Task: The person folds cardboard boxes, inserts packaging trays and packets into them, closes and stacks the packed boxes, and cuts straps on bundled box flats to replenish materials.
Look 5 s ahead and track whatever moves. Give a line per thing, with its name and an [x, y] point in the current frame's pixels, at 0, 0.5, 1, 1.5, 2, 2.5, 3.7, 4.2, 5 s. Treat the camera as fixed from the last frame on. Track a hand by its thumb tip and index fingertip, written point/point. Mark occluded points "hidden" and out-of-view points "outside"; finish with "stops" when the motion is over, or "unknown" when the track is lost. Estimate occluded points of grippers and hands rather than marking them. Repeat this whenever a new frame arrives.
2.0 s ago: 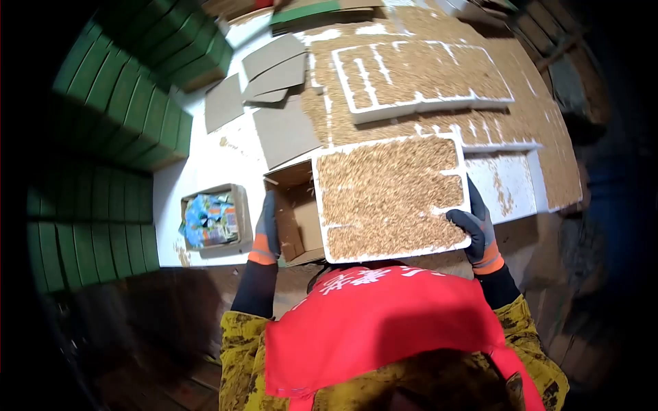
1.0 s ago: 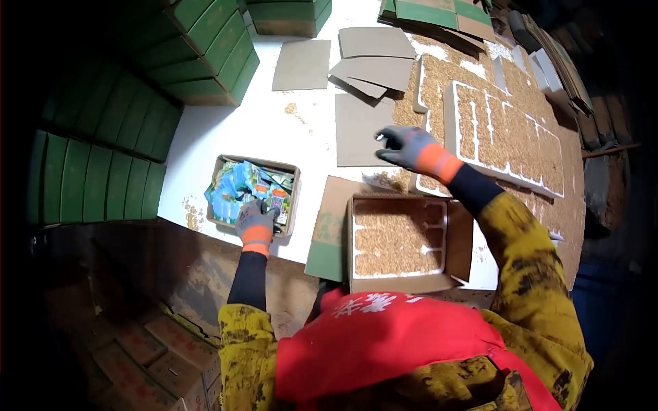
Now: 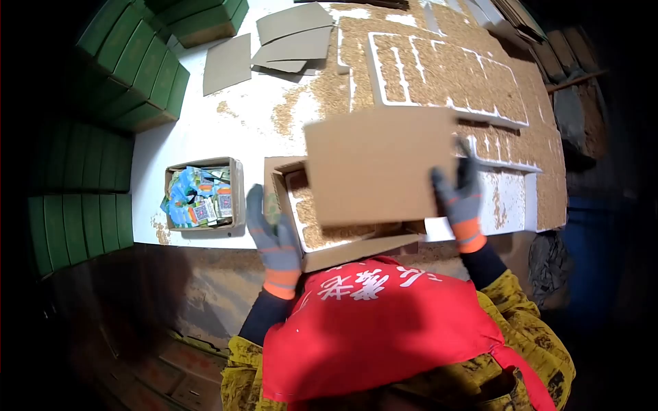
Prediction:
green and brown cardboard box: [334, 226] [347, 202] [354, 200] [228, 100] [198, 119] stops
cardboard liner sheet: [380, 166] [351, 209] hidden hidden hidden hidden hidden hidden hidden
green and brown cardboard box: [273, 170] [273, 170] [273, 170] [273, 170] [337, 202] [408, 202] [328, 222] [315, 235] [323, 208]
left hand: [284, 211]/[269, 187] [287, 222]/[285, 198] [316, 215]/[288, 197] [235, 224]/[222, 207] [289, 210]/[259, 197] [282, 195]/[243, 175] [282, 207]/[297, 217] [267, 206]/[243, 192] [266, 197]/[250, 181]
right hand: [430, 173]/[448, 143] [410, 189]/[404, 160] [389, 195]/[390, 176] [252, 109]/[261, 97] [384, 185]/[407, 176] [456, 186]/[453, 175] [351, 246]/[341, 222] [375, 223]/[369, 201] [407, 129]/[417, 107]

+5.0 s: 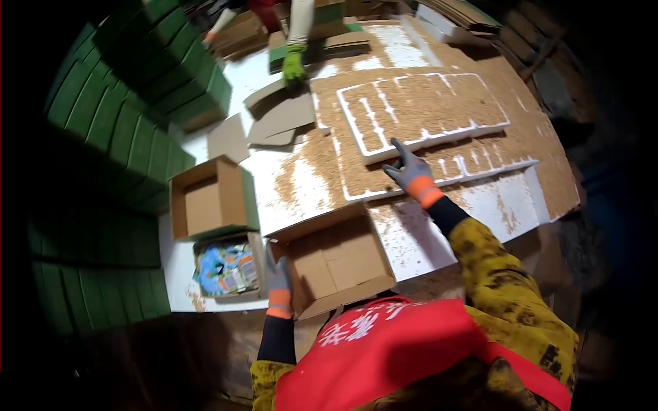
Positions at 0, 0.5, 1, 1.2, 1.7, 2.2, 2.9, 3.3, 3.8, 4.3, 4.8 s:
green and brown cardboard box: [213, 198] [213, 198] [213, 198] [213, 198] [213, 198] [213, 198] [213, 198] [213, 198] [213, 198] [213, 198] [223, 230]
green and brown cardboard box: [331, 260] [329, 257] [331, 256] [306, 262] [348, 258] [348, 258] [332, 293] [340, 261] [356, 255] [264, 159] [194, 188]
white foam tray of husks: [378, 118] [407, 171] [413, 170] [392, 223] [344, 255] [337, 258] hidden hidden hidden hidden hidden
cardboard liner sheet: hidden hidden hidden [282, 120] [282, 120] [279, 120] [336, 240] [339, 261] hidden hidden hidden
left hand: [282, 259]/[267, 248] [277, 261]/[262, 253] [280, 255]/[264, 244] [290, 253]/[278, 241] [248, 267]/[242, 261] [234, 276]/[231, 275] [274, 278]/[264, 266] [288, 286]/[280, 267] [333, 270]/[307, 261] [159, 245]/[164, 233] [169, 226]/[185, 222]
right hand: [387, 172]/[391, 150] [435, 211]/[443, 191] [461, 204]/[454, 190] [447, 229]/[443, 203] [372, 245]/[383, 220] [294, 142]/[294, 135] [391, 227]/[386, 209] [384, 252]/[379, 242] [374, 239]/[375, 218] [307, 176]/[299, 177] [218, 181]/[238, 168]

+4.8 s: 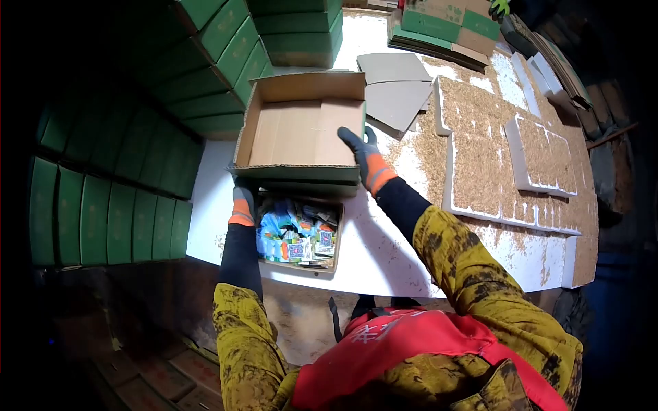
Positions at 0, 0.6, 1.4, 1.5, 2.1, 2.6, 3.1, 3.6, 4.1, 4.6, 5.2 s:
green and brown cardboard box: [298, 187] [302, 174] [302, 174] [302, 174] [302, 174] [302, 174] [302, 174] [302, 174] hidden hidden hidden
green and brown cardboard box: [303, 128] [284, 133] [284, 133] [284, 133] [284, 133] [284, 133] [284, 133] [284, 133] hidden hidden hidden
small knife: hidden hidden hidden hidden hidden hidden hidden hidden outside outside [511, 395]
left hand: [239, 159]/[259, 162] [292, 196]/[290, 180] [494, 354]/[488, 348] [498, 366]/[493, 360] [458, 378]/[454, 372] [302, 333]/[298, 328] [242, 272]/[242, 278] [262, 265]/[262, 269] outside/[357, 408] [485, 369]/[485, 366] [548, 366]/[548, 364]
right hand: [343, 134]/[359, 129] [421, 258]/[414, 251] outside outside outside [386, 398]/[388, 391] [308, 398]/[307, 394] [280, 384]/[282, 380] outside outside/[472, 410] [513, 397]/[514, 394]

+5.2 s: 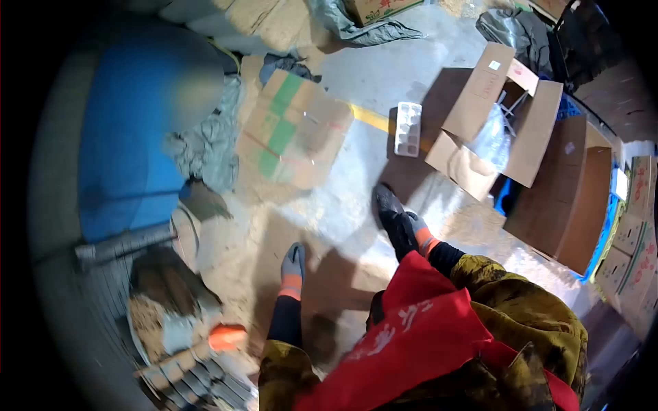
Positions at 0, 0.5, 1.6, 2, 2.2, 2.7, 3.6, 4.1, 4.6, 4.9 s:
small knife: [401, 208] [314, 117] [343, 178] [347, 125] [324, 193] [358, 100] [329, 99] [328, 106] [365, 174] [403, 301]
bundle of flattened boxes: [293, 128] [279, 126] [295, 120] [301, 121] [302, 122] [286, 115] [283, 126] [283, 137] [296, 176] [346, 223]
red plastic strap: hidden [273, 151] hidden hidden hidden [260, 128] [255, 153] [251, 155] [244, 182] [312, 260]
clear white plastic strap: hidden hidden [304, 117] [292, 115] [293, 115] [301, 119] [286, 123] [293, 137] [305, 173] [358, 279]
left hand: [299, 248]/[296, 242] [279, 116]/[271, 104] [289, 114]/[292, 103] [295, 121]/[290, 105] [297, 117]/[291, 103] [283, 109]/[277, 99] [263, 179]/[264, 181] [254, 179]/[256, 179] [252, 182]/[255, 177] [287, 136]/[298, 124]
right hand: [400, 210]/[394, 213] [318, 123]/[318, 122] [340, 181]/[340, 182] [346, 135]/[346, 135] [329, 191]/[329, 193] [349, 104]/[350, 104] [327, 108]/[329, 108] [321, 117]/[321, 114] [353, 178]/[354, 172] [389, 299]/[394, 289]

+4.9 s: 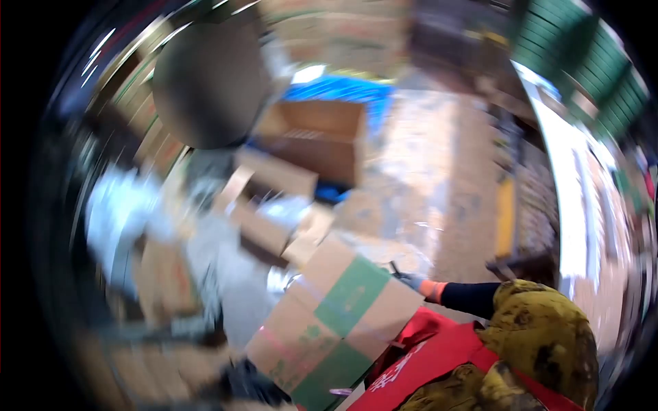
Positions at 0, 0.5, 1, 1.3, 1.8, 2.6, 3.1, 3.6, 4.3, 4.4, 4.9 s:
small knife: [395, 269] [515, 245] [584, 222] [578, 203] [597, 165] [612, 115] hidden hidden hidden hidden hidden
bundle of flattened boxes: [334, 324] [500, 183] [565, 164] [570, 160] [575, 147] stops
red plastic strap: [376, 346] [422, 176] [526, 153] [543, 161] [567, 174] [553, 155] [549, 158] [448, 33] [500, 77] [500, 77] hidden
clear white plastic strap: [388, 310] [515, 184] [578, 181] [576, 176] [583, 158] [601, 121] [573, 92] hidden hidden hidden hidden
left hand: [264, 359]/[258, 352] [434, 172]/[432, 171] [540, 116]/[542, 121] [557, 122]/[557, 126] [584, 133]/[584, 128] [598, 108]/[598, 110] [573, 87]/[572, 90] [441, 5]/[438, 6] [445, 69]/[444, 72] [448, 74]/[445, 78] [507, 62]/[507, 64]
right hand: [393, 281]/[386, 279] [547, 219]/[542, 214] [575, 214]/[573, 212] [571, 194]/[570, 194] [602, 162]/[604, 173] [608, 115]/[609, 116] [593, 142]/[595, 144] [542, 73]/[542, 75] [517, 84]/[518, 87] [517, 83]/[520, 86] [518, 64]/[516, 66]

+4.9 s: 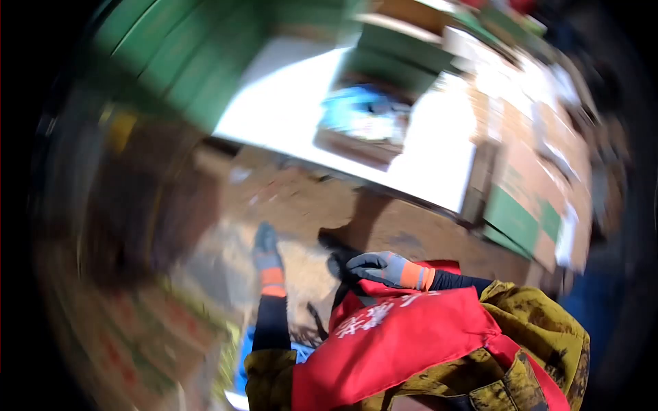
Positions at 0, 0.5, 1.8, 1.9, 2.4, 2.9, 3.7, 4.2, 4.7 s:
green and brown cardboard box: [524, 200] [533, 210] [618, 219] [609, 223] [607, 227] [615, 213] [554, 206] [549, 205] [556, 202]
white foam tray of husks: [568, 150] [568, 150] [568, 150] [568, 150] [568, 150] [568, 150] [569, 159] [570, 192] [590, 196]
left hand: [271, 234]/[268, 226] [503, 184]/[489, 156] [608, 184]/[611, 183] [599, 200]/[598, 196] [600, 205]/[615, 177] [606, 196]/[604, 171] [555, 175]/[550, 152] [549, 177]/[548, 159] [551, 163]/[552, 150]
right hand: [362, 275]/[352, 267] [560, 225]/[565, 230] [608, 274]/[613, 265] [606, 277]/[610, 265] [603, 217]/[616, 195] [620, 227]/[617, 219] [569, 182]/[573, 178] [579, 212]/[578, 213] [613, 234]/[614, 223]

